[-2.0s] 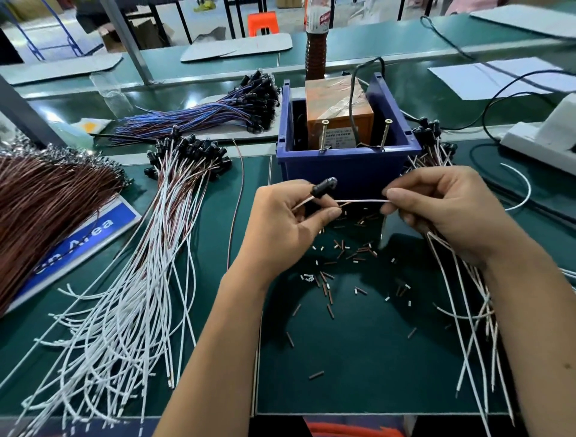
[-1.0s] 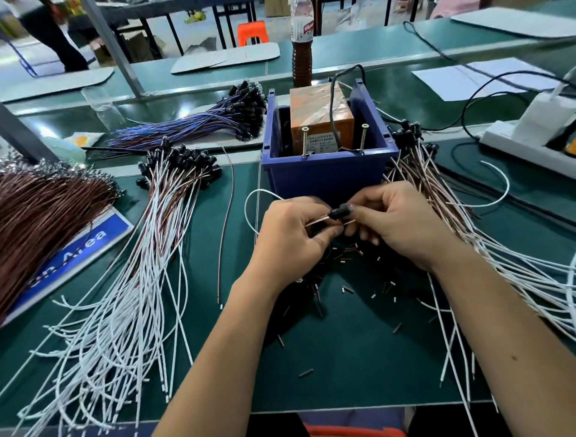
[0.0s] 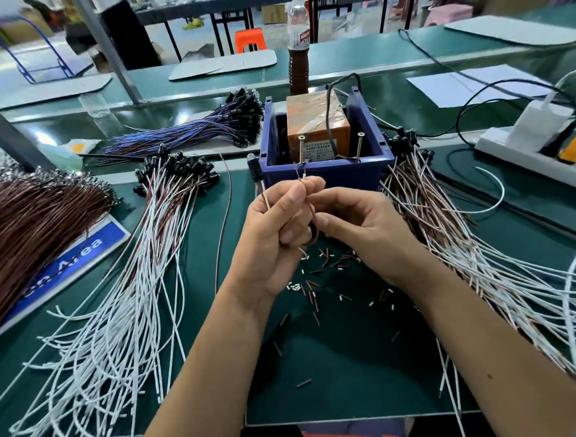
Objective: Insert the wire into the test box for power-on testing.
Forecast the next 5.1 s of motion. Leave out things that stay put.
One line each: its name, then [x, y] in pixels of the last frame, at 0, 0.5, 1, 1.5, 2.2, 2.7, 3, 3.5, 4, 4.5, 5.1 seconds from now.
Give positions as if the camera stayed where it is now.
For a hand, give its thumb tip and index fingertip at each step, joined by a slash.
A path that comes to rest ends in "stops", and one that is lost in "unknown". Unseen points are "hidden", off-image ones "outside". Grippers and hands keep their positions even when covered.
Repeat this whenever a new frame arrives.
white and brown wire with black bulb socket: [306, 230] [311, 254] [322, 256] [318, 252] [317, 252] [317, 251] [315, 251] [316, 250] [381, 232] [474, 137] [486, 163]
left hand: [312, 193]/[322, 193] [310, 187]/[314, 189] [316, 187]/[321, 189] [301, 177]/[297, 188] [291, 170]/[295, 172] [294, 168]/[297, 168] [293, 168]/[296, 169] [294, 168]/[298, 169] [381, 134]/[380, 131] [428, 55]/[469, 56] [449, 94]/[451, 115]
right hand: [314, 218]/[303, 200] [320, 206]/[313, 207] [396, 163]/[386, 152] [401, 170]/[394, 151] [384, 175]/[375, 152] [383, 175]/[374, 151] [382, 174]/[373, 151] [382, 174]/[373, 151] [479, 123]/[545, 83] [488, 113]/[476, 121] [510, 191]/[529, 231]

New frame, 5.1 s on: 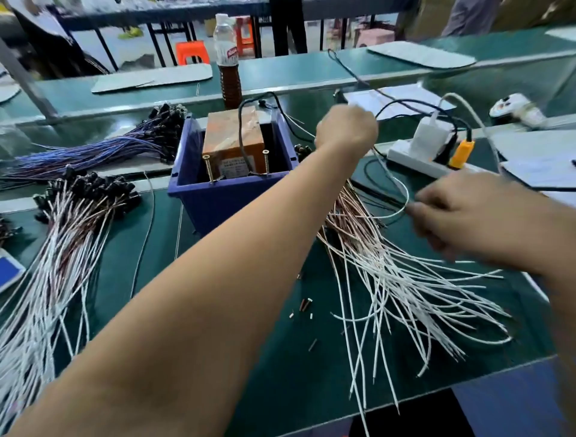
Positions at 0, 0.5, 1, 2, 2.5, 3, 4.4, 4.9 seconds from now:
left hand: [351, 113]/[357, 131] [355, 151]/[347, 133] [133, 225]/[115, 225] unknown
right hand: [397, 199]/[415, 234] [354, 216]/[376, 222] [178, 295]/[189, 285] unknown

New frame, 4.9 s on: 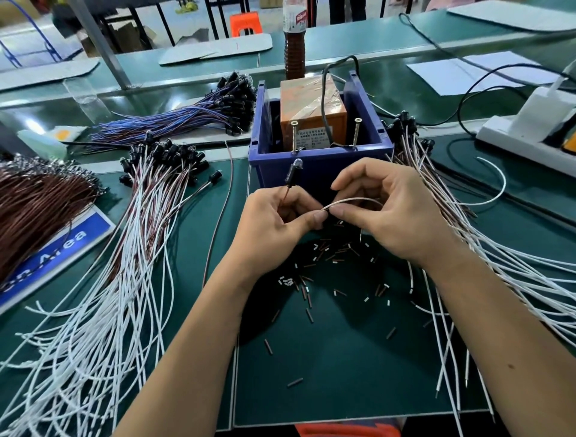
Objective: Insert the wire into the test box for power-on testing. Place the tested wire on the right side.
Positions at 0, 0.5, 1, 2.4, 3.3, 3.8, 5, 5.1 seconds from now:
white and brown wire with black bulb socket: [328, 205] [295, 193] [321, 241] [301, 291] [294, 327] [295, 324] [314, 341] [322, 335]
left hand: [324, 216]/[320, 218] [293, 203]/[290, 206] [331, 236]/[336, 229] [324, 236]/[317, 237] [333, 236]/[322, 233] [324, 227]/[318, 227] [326, 209]/[333, 214] [328, 215]/[331, 218]
right hand: [331, 211]/[336, 191] [348, 197]/[364, 176] [386, 152]/[360, 166] [339, 211]/[336, 204] [327, 207]/[326, 211] [338, 193]/[337, 207] [338, 198]/[326, 198] [348, 182]/[339, 185]

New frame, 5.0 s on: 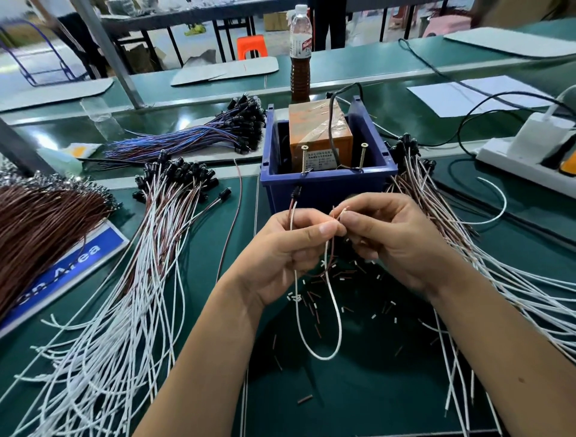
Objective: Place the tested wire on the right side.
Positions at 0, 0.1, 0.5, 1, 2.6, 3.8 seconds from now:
white and brown wire with black bulb socket: [324, 358] [332, 351] [333, 304] [321, 286] [338, 286] [449, 61]
left hand: [335, 228]/[342, 233] [337, 234]/[339, 237] [331, 214]/[336, 215] [281, 179]/[286, 183] [302, 175]/[306, 177] [472, 69]/[502, 85]
right hand: [346, 217]/[335, 217] [355, 203]/[347, 205] [391, 170]/[389, 170] [393, 163]/[386, 166] [419, 158]/[411, 161] outside

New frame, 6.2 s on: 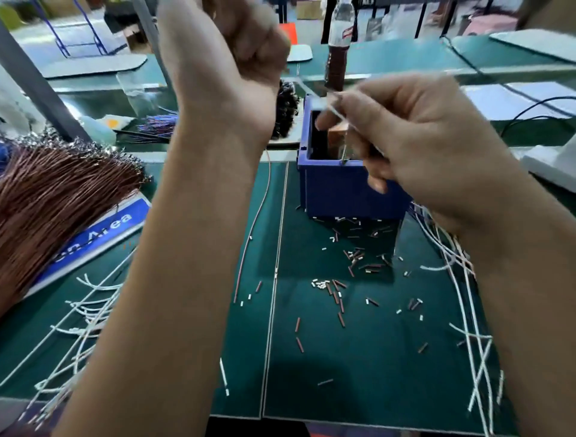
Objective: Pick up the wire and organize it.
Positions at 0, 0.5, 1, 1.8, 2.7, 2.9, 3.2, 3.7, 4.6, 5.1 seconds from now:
white and brown wire with black bulb socket: [311, 94] [355, 236] [354, 247] [348, 244] [332, 275] [326, 272] [320, 268] [328, 278] [318, 306] [321, 290]
right hand: [347, 103]/[329, 136] [374, 219]/[379, 224] [381, 200]/[378, 197] [391, 206]/[399, 205] [371, 230]/[368, 230] [364, 220]/[360, 218] [368, 216]/[377, 209] [374, 208]/[372, 211] [357, 228]/[357, 229] [383, 216]/[382, 216]

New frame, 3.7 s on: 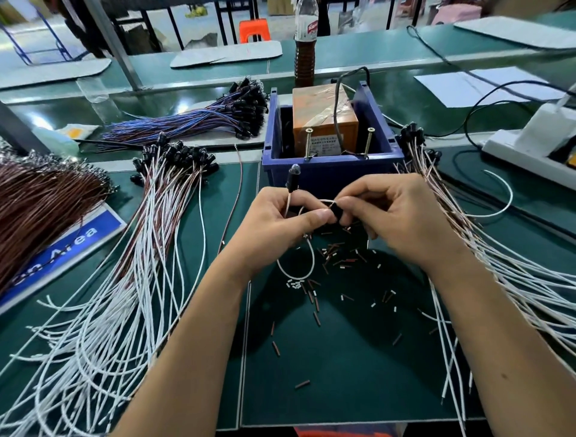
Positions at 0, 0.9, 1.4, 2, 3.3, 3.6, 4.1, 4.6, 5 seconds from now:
white and brown wire with black bulb socket: [300, 278] [290, 307] [293, 291] [306, 291] [324, 267] [343, 278] [342, 282] stops
left hand: [327, 213]/[328, 220] [320, 247]/[319, 256] [310, 220]/[314, 229] [323, 221]/[328, 229] [314, 199]/[323, 207] [320, 201]/[331, 207] [322, 200]/[328, 210] [317, 200]/[318, 203] [320, 183]/[333, 195]
right hand: [342, 203]/[339, 206] [326, 224]/[326, 225] [351, 210]/[350, 210] [337, 222]/[336, 224] [331, 228]/[340, 224] [337, 209]/[335, 192] [329, 211]/[334, 203] [330, 192]/[325, 189] [391, 154]/[391, 146]

